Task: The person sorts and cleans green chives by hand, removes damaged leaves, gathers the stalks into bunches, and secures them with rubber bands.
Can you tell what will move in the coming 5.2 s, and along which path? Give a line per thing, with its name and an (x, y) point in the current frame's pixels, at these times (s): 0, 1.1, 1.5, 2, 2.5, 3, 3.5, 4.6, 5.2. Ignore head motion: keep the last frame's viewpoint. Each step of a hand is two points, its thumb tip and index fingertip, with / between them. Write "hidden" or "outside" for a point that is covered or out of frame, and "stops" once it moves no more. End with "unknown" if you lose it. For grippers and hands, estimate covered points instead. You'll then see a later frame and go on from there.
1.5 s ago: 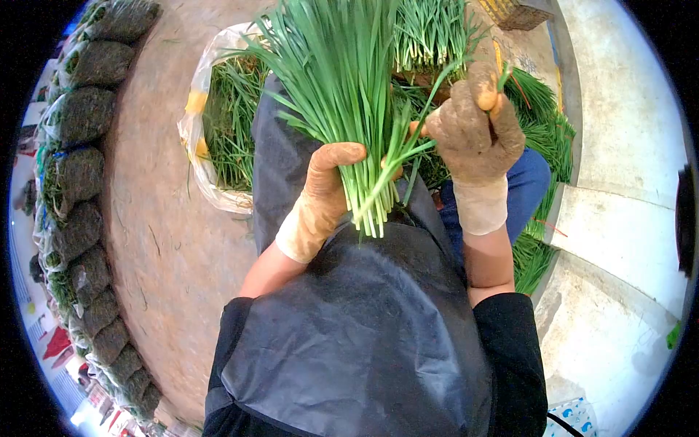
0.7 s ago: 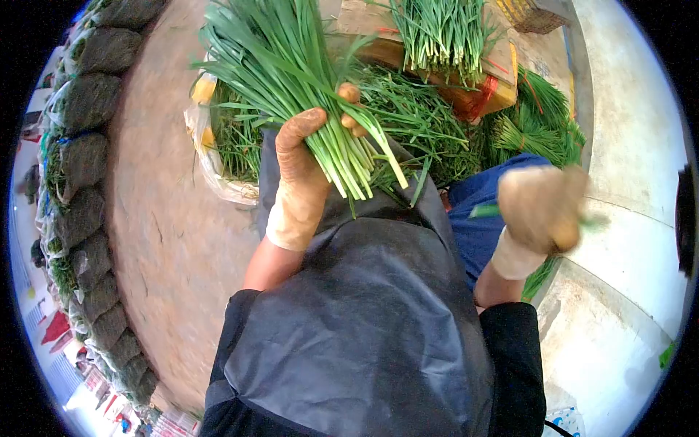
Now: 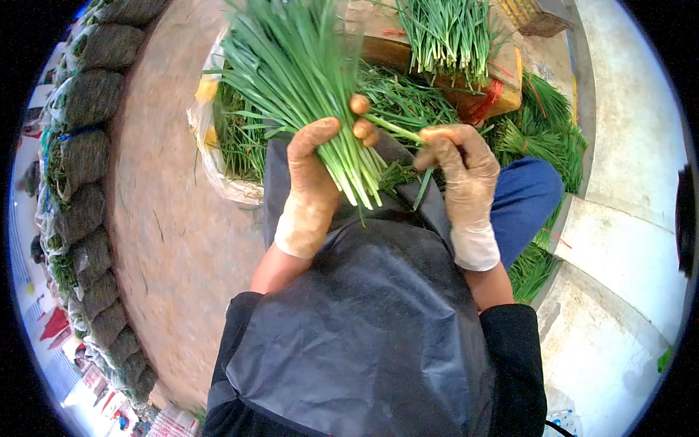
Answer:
bunch of green chives: (311, 98) (302, 88) (323, 66) (289, 75) (283, 69) (335, 98) (309, 87) (262, 83) (214, 98)
left hand: (320, 124)/(345, 85) (333, 119)/(354, 101) (383, 152)/(374, 119) (401, 164)/(386, 73) (395, 113)/(394, 79) (327, 75)/(331, 36) (264, 63)/(265, 25) (214, 72)/(198, 41) (204, 91)/(186, 59)
right hand: (428, 139)/(424, 135) (423, 135)/(429, 135) (337, 156)/(383, 52) (362, 121)/(416, 35) (415, 159)/(437, 64) (508, 336)/(574, 262) (516, 338)/(561, 181) (409, 316)/(413, 295) (217, 420)/(271, 338)

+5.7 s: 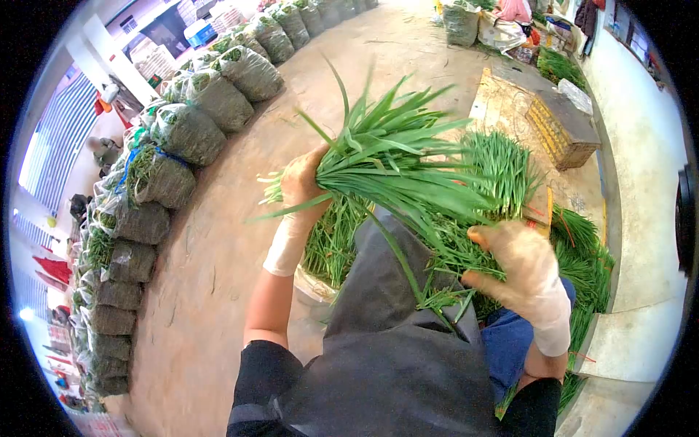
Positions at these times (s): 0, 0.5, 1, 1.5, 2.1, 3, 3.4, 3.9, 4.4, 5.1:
bunch of green chives: (371, 164) (365, 160) (385, 163) (388, 163) (371, 171) (349, 175) (347, 195) (337, 218) (341, 223) (301, 186)
left hand: (340, 174)/(331, 145) (351, 179)/(342, 144) (349, 172)/(342, 141) (358, 176)/(347, 140) (351, 174)/(342, 144) (321, 164)/(319, 138) (322, 171)/(313, 144) (312, 182)/(311, 161) (312, 188)/(314, 169) (302, 181)/(285, 159)
right hand: (473, 283)/(481, 255) (380, 181)/(414, 175) (462, 220)/(488, 208) (386, 260)/(396, 254) (421, 205)/(437, 200) (425, 342)/(434, 332) (418, 304)/(454, 264) (488, 244)/(491, 223) (460, 261)/(470, 236) (456, 243)/(457, 228)

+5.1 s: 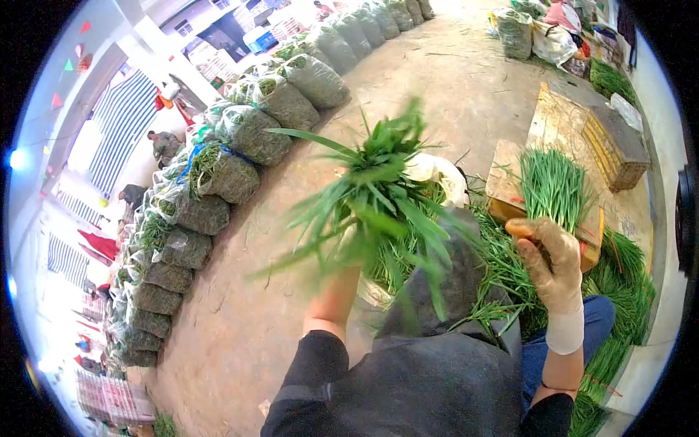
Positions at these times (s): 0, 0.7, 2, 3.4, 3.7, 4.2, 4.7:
bunch of green chives: (371, 191) (343, 141) (545, 195) (545, 202) (545, 202) (545, 202) (550, 200)
stack of cleaned chives: (552, 188) (552, 188) (573, 191) hidden hidden hidden hidden
red tie string: hidden hidden (594, 226) (594, 226) (526, 197) (527, 195) (582, 193)
left hand: (377, 184)/(364, 162) (417, 155)/(401, 129) (566, 197)/(538, 179) (548, 186)/(537, 171) (508, 198)/(503, 189) (512, 203)/(510, 202) (536, 197)/(532, 198)
right hand: (514, 248)/(515, 234) (470, 279)/(522, 196) (570, 203)/(576, 201) (607, 258)/(614, 254) (582, 238)/(588, 234) (590, 222)/(585, 221) (577, 202)/(575, 203)

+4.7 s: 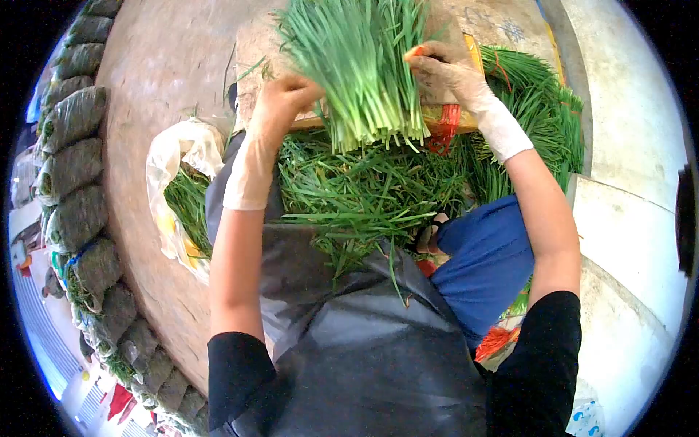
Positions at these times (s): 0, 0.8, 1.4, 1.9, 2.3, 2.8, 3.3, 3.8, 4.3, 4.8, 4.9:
bunch of green chives: (360, 66) (355, 82) (367, 109) (360, 116) (359, 119) (364, 114) (366, 117) (366, 119) (365, 120) (368, 110) (368, 110)
red tie string: (415, 52) (326, 98) (321, 94) (314, 98) (314, 97) (316, 99) (318, 101) (320, 101) (318, 102) hidden hidden
left hand: (319, 95)/(316, 97) (330, 107)/(334, 103) (326, 103)/(327, 95) (328, 104)/(319, 95) (327, 103)/(320, 95) (319, 106)/(324, 95) (325, 105)/(330, 99) (329, 103)/(333, 97) (331, 102)/(334, 98) (324, 77)/(323, 70) (327, 59)/(323, 51)
right hand: (412, 62)/(409, 60) (348, 96)/(346, 88) (344, 94)/(348, 90) (337, 98)/(344, 93) (339, 95)/(345, 92) (340, 97)/(342, 93) (339, 100)/(340, 95) (339, 100)/(341, 92) (341, 106)/(315, 75) (342, 75)/(329, 66) (352, 60)/(347, 54)

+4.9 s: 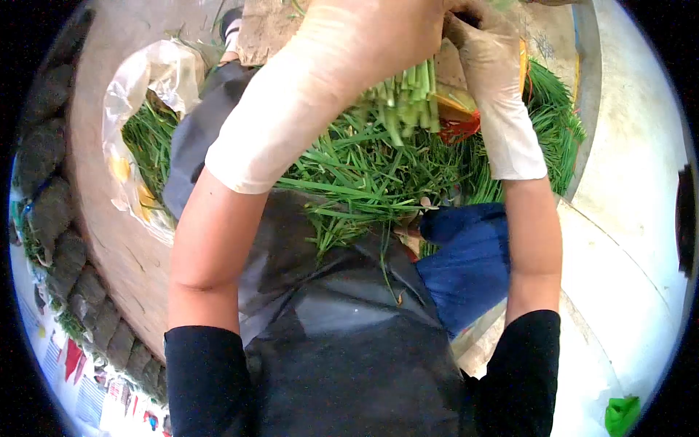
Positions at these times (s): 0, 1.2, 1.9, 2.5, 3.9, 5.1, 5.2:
bunch of green chives: (410, 76) outside outside (434, 12) (474, 40) (496, 25) (499, 24)
red tie string: hidden (469, 35) (438, 31) (416, 29) (415, 26) (417, 9) (417, 11)
left hand: (417, 1)/outside (481, 22)/outside (409, 12)/outside (420, 13)/outside (400, 62)/outside (408, 38)/outside (404, 36)/outside
right hand: (430, 16)/(422, 7) (505, 25)/(495, 18) (465, 16)/outside (443, 36)/(441, 37) outside (439, 2)/(441, 5) outside

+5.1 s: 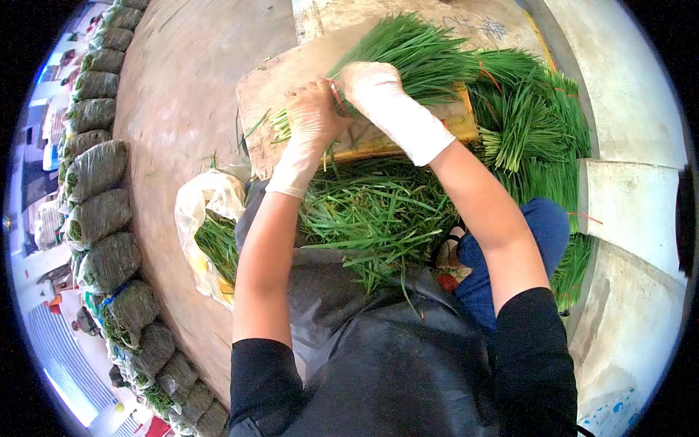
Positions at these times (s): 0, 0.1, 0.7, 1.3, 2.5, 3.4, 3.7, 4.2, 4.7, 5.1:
bunch of green chives: (393, 66) (391, 64) (401, 90) (386, 96) (304, 345) (308, 341) (322, 338) (327, 337) (331, 357) (335, 341)
red tie string: (337, 96) (338, 98) (338, 117) (339, 136) (307, 413) (312, 402) (312, 401) (314, 400) (328, 393) (328, 403)
left hand: (347, 118)/(323, 88) (343, 118)/(323, 88) (336, 120)/(323, 89) (339, 134)/(335, 83) (294, 389)/(267, 363) (300, 383)/(276, 355) (304, 384)/(281, 356) (307, 383)/(285, 353) (313, 393)/(295, 342) (304, 357)/(299, 343)
right hand: (343, 84)/(350, 81) (334, 82)/(342, 78) (312, 66)/(313, 80) (358, 206)/(363, 180) (336, 401)/(332, 394) (316, 392)/(308, 388) (339, 380)/(323, 374) (335, 356)/(323, 344) (344, 373)/(323, 333) (411, 317)/(400, 294)

